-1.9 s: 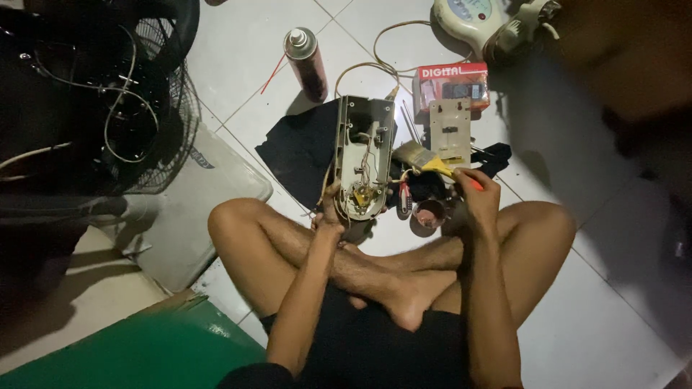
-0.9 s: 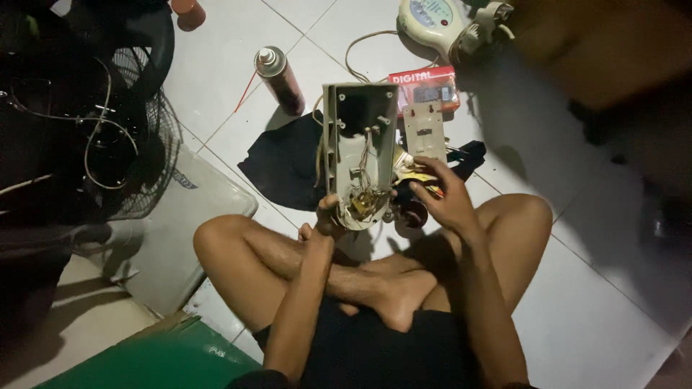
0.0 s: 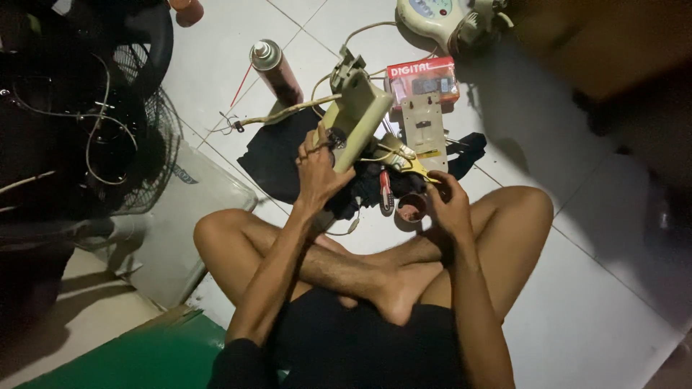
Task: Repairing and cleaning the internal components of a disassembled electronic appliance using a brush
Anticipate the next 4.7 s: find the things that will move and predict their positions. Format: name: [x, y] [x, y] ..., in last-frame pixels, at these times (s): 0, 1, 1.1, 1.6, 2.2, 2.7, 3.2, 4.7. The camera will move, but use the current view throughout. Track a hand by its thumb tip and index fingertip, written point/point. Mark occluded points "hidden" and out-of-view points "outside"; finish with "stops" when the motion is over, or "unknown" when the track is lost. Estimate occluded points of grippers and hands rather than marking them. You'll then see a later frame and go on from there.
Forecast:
beige plastic fan base housing with wiring: [357, 119] [379, 141] [374, 137] [321, 145] [330, 155] [345, 152] [343, 156] [338, 154]
paintbrush with yellow and orange handle: [415, 168] [427, 171] [427, 169] [417, 172] [444, 153] [371, 178] [348, 198] [380, 201]
left hand: [352, 169]/[321, 124] [382, 193]/[377, 171] [370, 192]/[370, 180] [297, 161]/[319, 148] [305, 172]/[332, 155] [319, 181]/[341, 172] [316, 180]/[332, 174] [315, 177]/[339, 171]
right hand: [428, 187]/[431, 173] [446, 179]/[454, 174] [449, 174]/[454, 172] [428, 177]/[423, 167] [463, 170]/[457, 164] [390, 183]/[383, 182] [364, 194]/[354, 196] [397, 208]/[389, 205]

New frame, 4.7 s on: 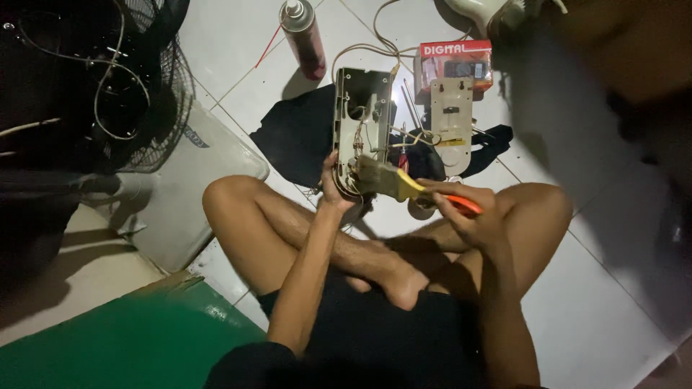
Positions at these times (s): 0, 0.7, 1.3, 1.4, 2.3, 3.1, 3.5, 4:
beige plastic fan base housing with wiring: [361, 132] [366, 135] [363, 133] [366, 133] [392, 105] [391, 101] [388, 122] [381, 129]
paintbrush with yellow and orange handle: [412, 187] [388, 190] [383, 186] [378, 190] [457, 153] [461, 154] [493, 171] [432, 203]
left hand: [336, 154]/[360, 150] [341, 148]/[368, 154] [335, 157]/[354, 155] [342, 150]/[361, 146] [397, 170]/[370, 131] [395, 164]/[369, 123] [366, 161]/[376, 159] [357, 156]/[376, 149]
right hand: [430, 195]/[422, 192] [407, 203]/[399, 198] [402, 199]/[390, 191] [397, 200]/[383, 193] [479, 163]/[475, 158] [480, 165]/[475, 161] [542, 190]/[521, 190] [456, 205]/[452, 210]

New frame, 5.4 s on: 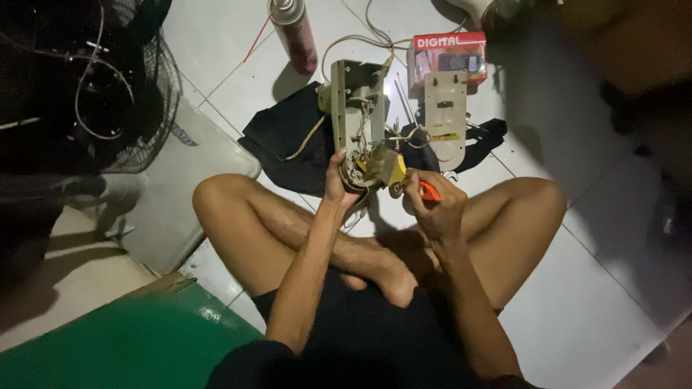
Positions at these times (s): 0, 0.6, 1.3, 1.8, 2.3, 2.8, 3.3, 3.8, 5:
paintbrush with yellow and orange handle: [399, 175] [420, 171] [377, 165] [377, 173] [394, 154] [401, 144] [394, 152] [415, 151] [394, 160]
right hand: [413, 175]/[411, 178] [430, 184]/[431, 184] [392, 165]/[387, 170] [391, 175]/[387, 177] [401, 157]/[402, 161] [415, 140]/[412, 149] [405, 151]/[401, 156] [434, 147]/[429, 153] [408, 143]/[415, 160]

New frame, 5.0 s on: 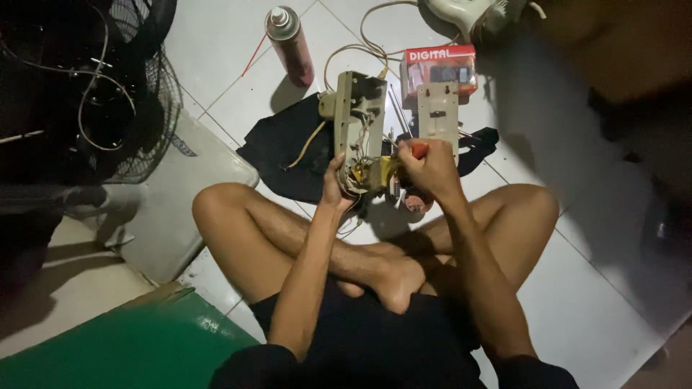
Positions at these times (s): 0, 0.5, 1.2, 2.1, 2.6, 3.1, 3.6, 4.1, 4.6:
paintbrush with yellow and orange handle: [389, 165] [387, 163] [406, 170] [404, 148] [405, 133] [411, 132] [396, 125] [396, 112] [404, 115]
left hand: [342, 154]/[358, 148] [344, 157]/[360, 150] [334, 154]/[356, 146] [342, 154]/[363, 147] [342, 150]/[372, 141] [337, 153]/[356, 144] [339, 153]/[359, 145] [338, 156]/[357, 149] [327, 153]/[351, 144]
right hand: [402, 148]/[409, 165] [392, 147]/[405, 163] [423, 147]/[432, 167] [416, 127]/[428, 148] [421, 129]/[419, 138] [428, 135]/[429, 140] [394, 145]/[401, 143] [397, 123]/[396, 125] [421, 114]/[418, 125]

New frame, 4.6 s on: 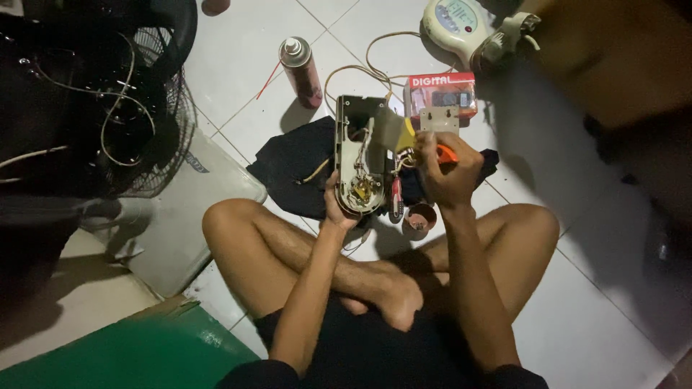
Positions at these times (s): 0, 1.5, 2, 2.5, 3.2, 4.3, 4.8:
beige plastic fan base housing with wiring: [361, 155] [377, 160] [371, 152] [369, 136] [377, 141] [367, 156] [363, 155]
paintbrush with yellow and orange handle: [409, 136] [401, 137] [414, 125] [458, 168] [486, 170] [436, 165] [435, 166]
left hand: [336, 172]/[358, 163] [356, 179]/[371, 175] [365, 187]/[364, 183] [368, 187]/[344, 161] [382, 198]/[370, 163] [339, 178]/[365, 173] [339, 178]/[358, 170]
right hand: [425, 135]/[422, 146] [405, 126]/[417, 134] [423, 120]/[428, 126] [476, 159]/[474, 169] [521, 176]/[506, 179] [443, 181]/[446, 172] [443, 183]/[449, 176]

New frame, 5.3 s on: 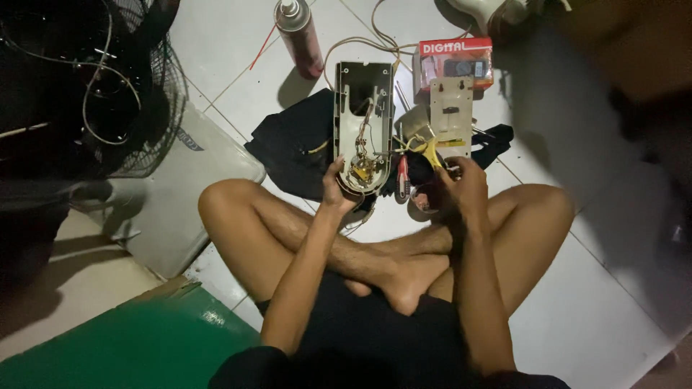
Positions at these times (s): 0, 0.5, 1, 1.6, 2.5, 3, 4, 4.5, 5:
beige plastic fan base housing with wiring: [362, 129] [364, 131] [368, 132] [367, 130] [360, 127] [365, 126] [367, 134] [387, 132] [368, 124]
left hand: [340, 157]/[360, 149] [344, 159]/[361, 154] [351, 158]/[365, 159] [364, 170]/[356, 165] [369, 169]/[353, 155] [365, 182]/[350, 150] [376, 177]/[361, 156] [381, 175]/[376, 152] [373, 156]/[363, 147]
right hand: [441, 170]/[447, 163] [369, 187]/[379, 171] [365, 181]/[385, 170] [364, 181]/[377, 172] [394, 162]/[401, 152] [367, 130]/[382, 106] [394, 72]/[406, 83] [320, 113]/[323, 107] [309, 173]/[304, 156]

